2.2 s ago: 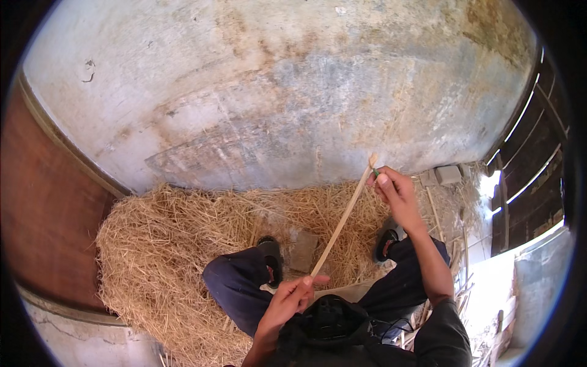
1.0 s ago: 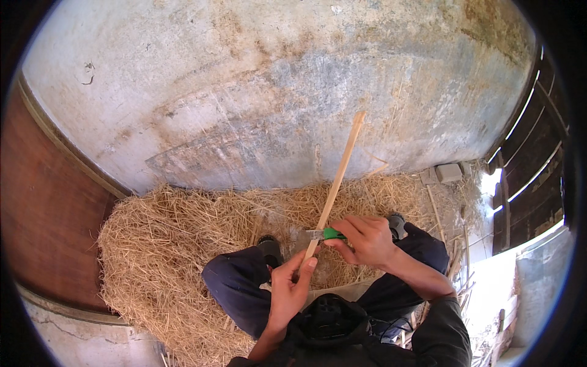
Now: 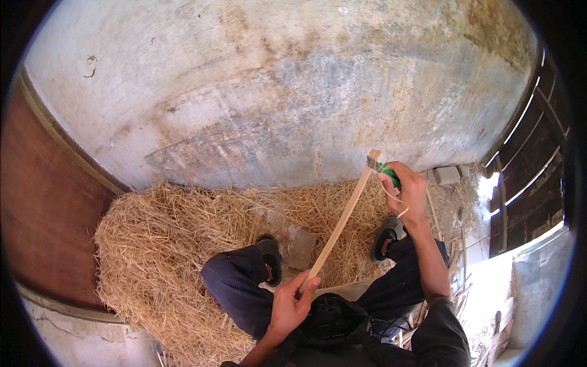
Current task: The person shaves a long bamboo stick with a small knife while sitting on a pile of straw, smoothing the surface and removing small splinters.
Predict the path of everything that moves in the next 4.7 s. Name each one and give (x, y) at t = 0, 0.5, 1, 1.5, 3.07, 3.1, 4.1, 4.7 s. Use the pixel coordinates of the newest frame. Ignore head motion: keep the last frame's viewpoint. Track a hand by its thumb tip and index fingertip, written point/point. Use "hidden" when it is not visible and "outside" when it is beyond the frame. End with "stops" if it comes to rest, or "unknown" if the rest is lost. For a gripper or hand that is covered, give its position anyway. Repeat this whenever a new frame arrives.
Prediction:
long bamboo stick: (338, 229) (324, 206) (327, 205) (334, 227) (332, 225) (332, 226) (338, 235) (334, 251)
green utility knife: (388, 172) (333, 230) (330, 235) (386, 170) (366, 188) (368, 186) (383, 182) (385, 181)
left hand: (318, 280)/(318, 272) (311, 262)/(305, 256) (314, 262)/(309, 254) (315, 276)/(314, 268) (316, 277)/(316, 268) (317, 278)/(316, 269) (320, 307)/(311, 270) outside
right hand: (381, 174)/(386, 170) (329, 238)/(335, 224) (327, 242)/(333, 228) (374, 178)/(380, 173) (358, 197)/(364, 189) (361, 193)/(366, 186) (365, 182)/(359, 181) (367, 179)/(360, 181)

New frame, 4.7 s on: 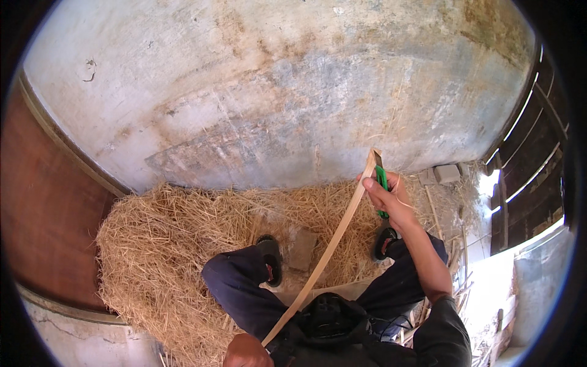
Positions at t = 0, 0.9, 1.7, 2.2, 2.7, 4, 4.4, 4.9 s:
long bamboo stick: (330, 250) (335, 224) (329, 201) (328, 210) (324, 218) (321, 205) (323, 207) (325, 208)
green utility knife: (382, 180) (380, 181) (335, 226) (348, 208) (348, 204) (327, 227) (328, 227) (332, 219)
left hand: outside (321, 266)/(324, 264) (312, 254)/(323, 254) (311, 259)/(319, 262) (306, 267)/(316, 273) (304, 257)/(315, 268) (303, 256)/(310, 266) (304, 259)/(309, 271)
right hand: (363, 178)/(357, 180) (363, 184)/(359, 178) (328, 237)/(337, 222) (340, 214)/(350, 203) (343, 210)/(352, 200) (324, 235)/(331, 222) (325, 234)/(331, 221) (330, 227)/(337, 215)

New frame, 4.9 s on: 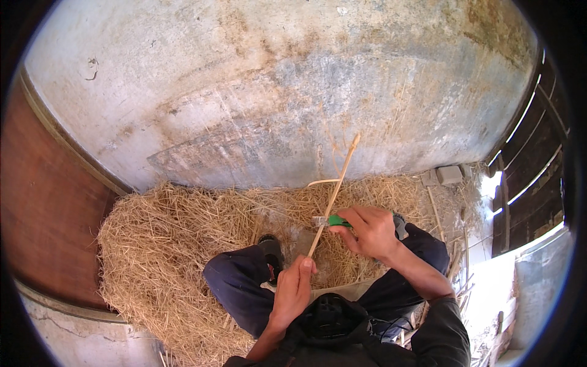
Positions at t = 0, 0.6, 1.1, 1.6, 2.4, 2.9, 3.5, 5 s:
long bamboo stick: (328, 208) (325, 219) (327, 218) (328, 235) (322, 253) (313, 271) (315, 261) (344, 222)
green utility knife: (336, 220) (352, 200) (337, 218) (369, 186) (383, 201) (386, 209) (380, 184) (379, 188)
left hand: (306, 259)/(311, 272) (304, 268)/(307, 283) (307, 266)/(309, 279) (307, 280)/(308, 292) (298, 273)/(301, 288) (296, 279)/(299, 297) (300, 273)/(307, 280) (351, 229)/(355, 198)
right hand: (333, 228)/(340, 216) (348, 208)/(355, 198) (336, 227)/(341, 214) (363, 192)/(368, 183) (366, 218)/(365, 189) (373, 230)/(370, 213) (361, 195)/(361, 195) (355, 205)/(356, 198)

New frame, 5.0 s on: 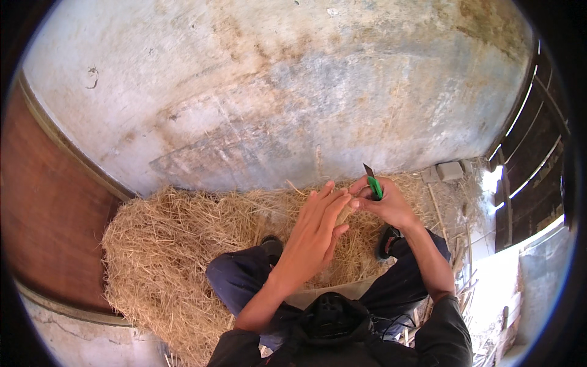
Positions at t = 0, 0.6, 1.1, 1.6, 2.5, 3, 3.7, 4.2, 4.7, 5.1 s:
long bamboo stick: (340, 219) (311, 263) (333, 232) (330, 227) (342, 214) (326, 206) (321, 209) stops
green utility knife: (374, 185) (382, 187) (377, 193) (372, 192) (377, 188) (359, 198) (343, 216) (343, 219) (343, 216) (340, 219)
left hand: (347, 226)/(349, 196) (343, 217)/(337, 214) (336, 220)/(331, 220) (330, 212)/(328, 219) (335, 217)/(338, 222) (320, 210)/(316, 216) (316, 216)/(312, 223) (321, 224)/(317, 227) (313, 215)/(312, 222) (309, 214)/(307, 222)
right hand: (351, 203)/(352, 196) (356, 205)/(358, 199) (352, 210)/(353, 201) (349, 204)/(349, 201) (352, 206)/(347, 198) (358, 206)/(355, 207) (341, 222)/(341, 217) (338, 226)/(340, 219) (337, 223)/(340, 215) (335, 227)/(338, 218)

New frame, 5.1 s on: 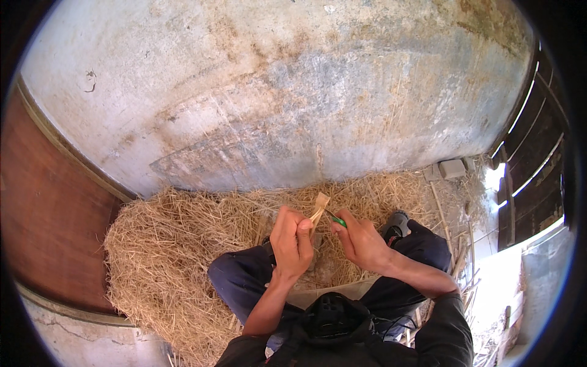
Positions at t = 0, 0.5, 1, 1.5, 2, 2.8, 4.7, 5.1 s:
long bamboo stick: (317, 213) (319, 214) (324, 227) (309, 262) (312, 262) (316, 212) (322, 214) (322, 226)
green utility knife: (338, 221) (337, 221) (364, 196) (368, 197) (378, 191) (367, 186) (351, 203) (360, 190)
left hand: (307, 217)/(305, 224) (309, 218)/(308, 225) (304, 211)/(311, 219) (285, 190)/(294, 200) (287, 226)/(284, 211) (293, 261)/(303, 255) (302, 264)/(315, 267) (301, 272)/(315, 274)
right hand: (333, 229)/(337, 219) (332, 226)/(336, 217) (352, 201)/(352, 197) (345, 206)/(342, 198) (355, 199)/(351, 192) (361, 192)/(358, 188) (347, 211)/(350, 197) (354, 196)/(357, 185)

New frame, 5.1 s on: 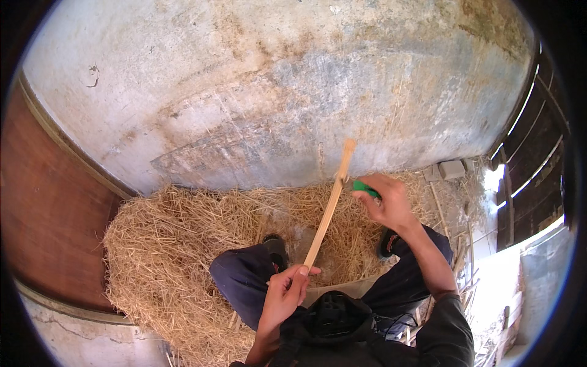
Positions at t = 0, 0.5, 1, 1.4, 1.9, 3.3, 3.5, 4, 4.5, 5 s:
long bamboo stick: (325, 223) (329, 230) (328, 225) (332, 231) (333, 233) (331, 194) (334, 198) (334, 192) (335, 191) (334, 198)
green utility knife: (362, 187) (372, 175) (396, 179) (399, 176) (404, 169) (338, 219) (353, 201) (338, 222) (340, 220) (347, 208)
left hand: (304, 269)/(318, 271) (305, 278)/(318, 274) (303, 272)/(310, 263) (305, 273)/(312, 263) (304, 275)/(309, 265) (311, 256)/(316, 243) (312, 259)/(314, 246) (318, 258)/(314, 240) (317, 259)/(312, 241) (315, 262)/(310, 246)
right hand: (357, 193)/(360, 182) (370, 176)/(364, 182) (367, 176)/(378, 159) (375, 172)/(380, 161) (384, 169)/(381, 171) (336, 227)/(340, 212) (346, 210)/(353, 196) (335, 230)/(340, 214) (337, 228)/(341, 212) (344, 216)/(350, 204)

